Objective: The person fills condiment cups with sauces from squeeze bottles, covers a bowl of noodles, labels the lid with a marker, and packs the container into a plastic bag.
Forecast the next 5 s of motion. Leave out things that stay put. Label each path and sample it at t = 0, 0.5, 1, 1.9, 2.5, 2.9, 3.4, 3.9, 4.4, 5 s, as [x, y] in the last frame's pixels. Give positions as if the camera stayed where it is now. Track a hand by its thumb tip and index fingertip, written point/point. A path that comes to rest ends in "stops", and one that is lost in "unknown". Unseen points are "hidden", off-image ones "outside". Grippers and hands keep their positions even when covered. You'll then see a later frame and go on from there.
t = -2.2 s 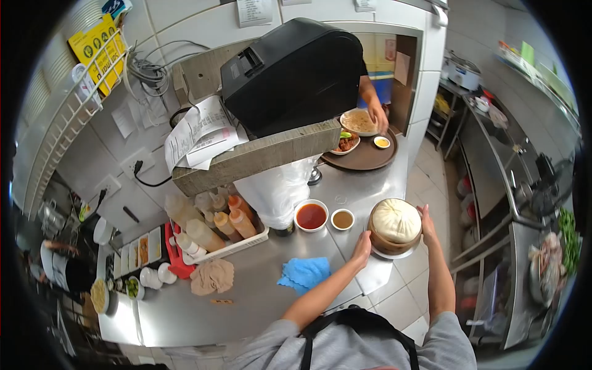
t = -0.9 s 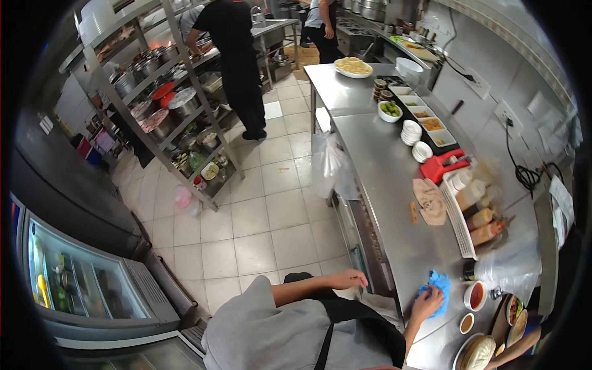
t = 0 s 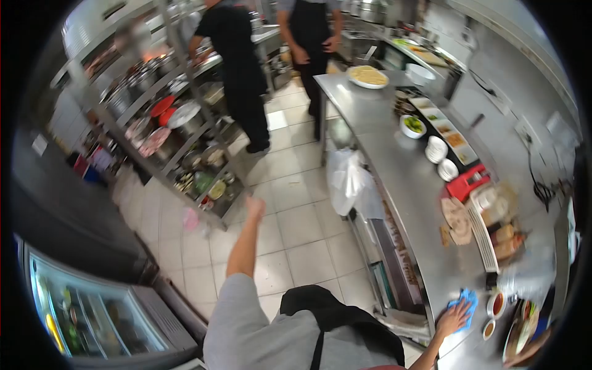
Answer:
left hand: [259, 200]/[252, 193] [250, 52]/[251, 50] [367, 267]/[370, 264] [378, 261]/[379, 258] [404, 249]/[411, 224] [387, 257]/[389, 235] [342, 228]/[342, 187] [395, 256]/[404, 223] [415, 312]/[430, 277] [394, 248]/[407, 210]

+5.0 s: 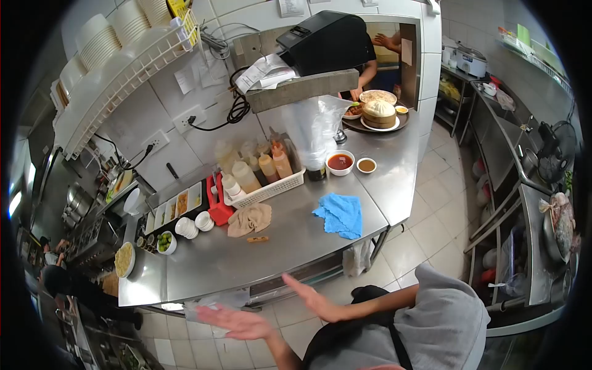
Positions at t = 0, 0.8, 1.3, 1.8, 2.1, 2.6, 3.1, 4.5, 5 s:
blue cloth: [339, 215] [339, 215] [332, 212] [304, 226] [304, 226] [304, 226] [304, 226] [301, 227] [291, 213]
orange-red sauce squeeze bottle: [267, 167] [267, 167] [267, 167] [267, 167] [268, 164] [262, 173] [277, 157] [374, 179] [380, 180]
small white condiment cup: hidden hidden hidden hidden hidden [199, 219] [199, 219] [342, 195] [342, 195]
left hand: [224, 337]/[199, 315] [295, 304]/[278, 273] [283, 288]/[267, 265] [263, 253]/[253, 245] [220, 259]/[216, 254] [201, 228]/[200, 225] [198, 226]/[198, 226] [322, 206]/[318, 203] [323, 206]/[311, 188]
right hand: [302, 304]/[286, 279] [308, 257]/[299, 235] [331, 214]/[335, 196] [285, 194]/[286, 176] [262, 171]/[262, 151] [252, 179]/[251, 160] [265, 160]/[274, 142] [369, 197]/[368, 182] [371, 197]/[372, 185]

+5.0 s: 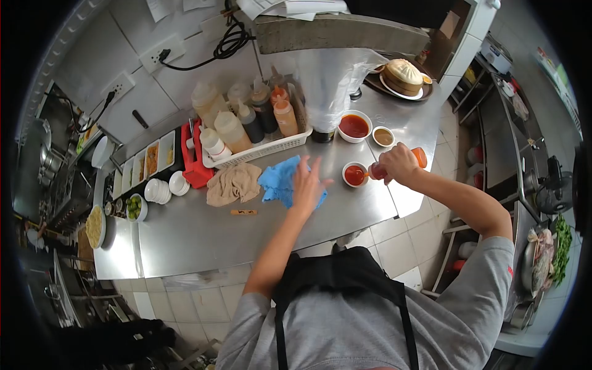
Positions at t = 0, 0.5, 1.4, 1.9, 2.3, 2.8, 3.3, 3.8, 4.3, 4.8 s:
orange-red sauce squeeze bottle: [400, 163] [399, 170] [396, 137] [423, 152] [378, 180] [351, 179] [307, 129] [269, 119] [263, 121] [263, 121]
small white condiment cup: [355, 175] [358, 173] [374, 154] [385, 144] stops
small white condiment cup: hidden hidden hidden hidden hidden hidden hidden [149, 192] [140, 202] [123, 210]
left hand: [329, 182]/[318, 157] [362, 190]/[352, 158] [379, 166]/[369, 141] [389, 156]/[383, 134] [316, 187]/[306, 169] [338, 207]/[335, 191] [284, 215]/[282, 202] [149, 213]/[149, 215] [136, 209]/[138, 212] [119, 215]/[120, 219]
right hand: [389, 184]/[394, 170] [391, 166]/[398, 160] [408, 122]/[389, 131] [431, 151]/[420, 142] [383, 194]/[380, 171] [349, 193]/[355, 165] [299, 145]/[305, 111] [255, 127]/[259, 103] [128, 178]/[128, 176] [132, 170]/[132, 167]

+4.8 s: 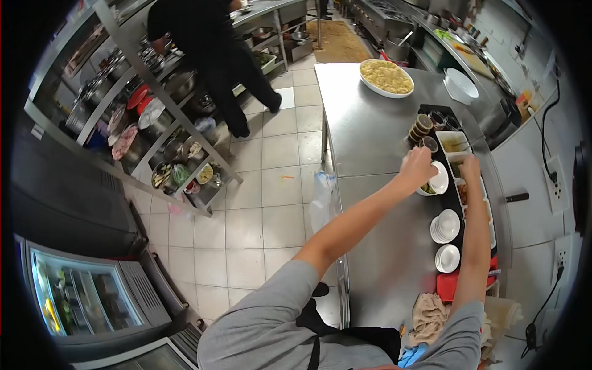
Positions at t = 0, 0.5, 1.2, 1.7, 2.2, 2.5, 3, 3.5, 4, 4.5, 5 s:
translucent squeeze bottle of amber sauce: [472, 332] [472, 332] [472, 332] [472, 332] [472, 339] outside outside outside outside outside outside
small white condiment cup: [438, 178] [451, 205] [423, 357] outside outside outside outside outside outside outside outside
left hand: [431, 166]/[425, 163] [445, 201]/[439, 196] [431, 340]/[431, 338] [463, 361]/[486, 343] [470, 359]/[496, 346] outside outside outside outside outside outside
right hand: [464, 163]/[465, 160] [451, 214]/[446, 208] [434, 365]/[436, 363] outside outside outside outside outside outside outside outside

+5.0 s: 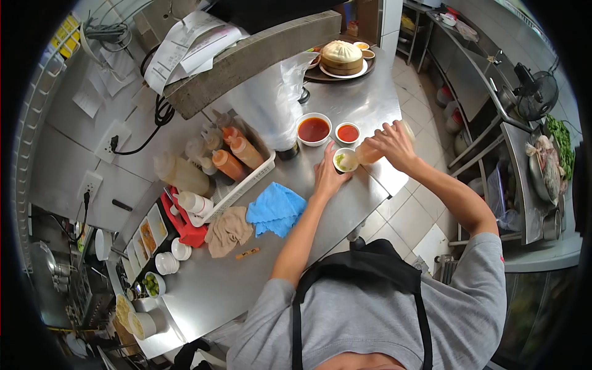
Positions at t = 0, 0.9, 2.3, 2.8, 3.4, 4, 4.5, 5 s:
translucent squeeze bottle of amber sauce: [381, 145] [376, 142] [378, 153] [376, 172] [381, 156] [376, 160] [379, 165] [348, 165]
small white condiment cup: hidden hidden [338, 197] [343, 185] stops
left hand: [354, 176]/[331, 141] [225, 221]/[218, 220] [336, 214]/[331, 208] [335, 204]/[330, 190] [320, 210]/[311, 203] [316, 213]/[307, 202] [291, 215]/[280, 207] [279, 214]/[274, 211]
right hand: [383, 147]/[371, 141] [380, 142]/[366, 136] [385, 168]/[375, 142] [388, 178]/[374, 159] [389, 153]/[369, 151] [383, 157]/[364, 155] [392, 163]/[373, 156] [348, 185]/[340, 144]

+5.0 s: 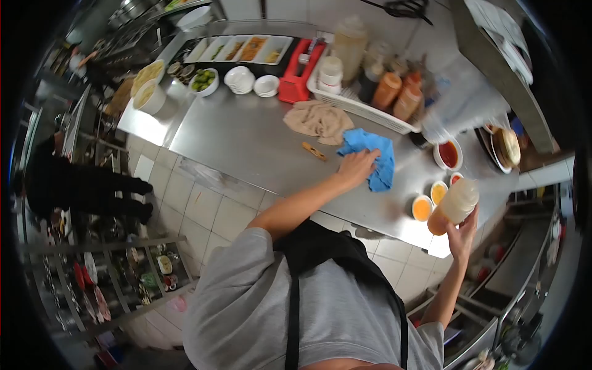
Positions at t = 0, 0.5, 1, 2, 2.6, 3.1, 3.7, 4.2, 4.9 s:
translucent squeeze bottle of amber sauce: [453, 206] [357, 83] stops
left hand: [373, 164]/[372, 157] [221, 56]/[220, 55] [214, 48]/[213, 48] [214, 53]/[211, 54] [214, 32]/[217, 33] [422, 205]/[421, 204] [428, 205]/[428, 204] [426, 211]/[428, 208] [416, 221]/[416, 199]
right hand: [444, 216]/[468, 191] [341, 88]/[371, 76] [323, 95]/[323, 89] [409, 207]/[412, 205] [418, 218]/[422, 217] [443, 258]/[445, 257] [446, 251]/[449, 250] [431, 220]/[434, 218] [455, 197]/[473, 188]

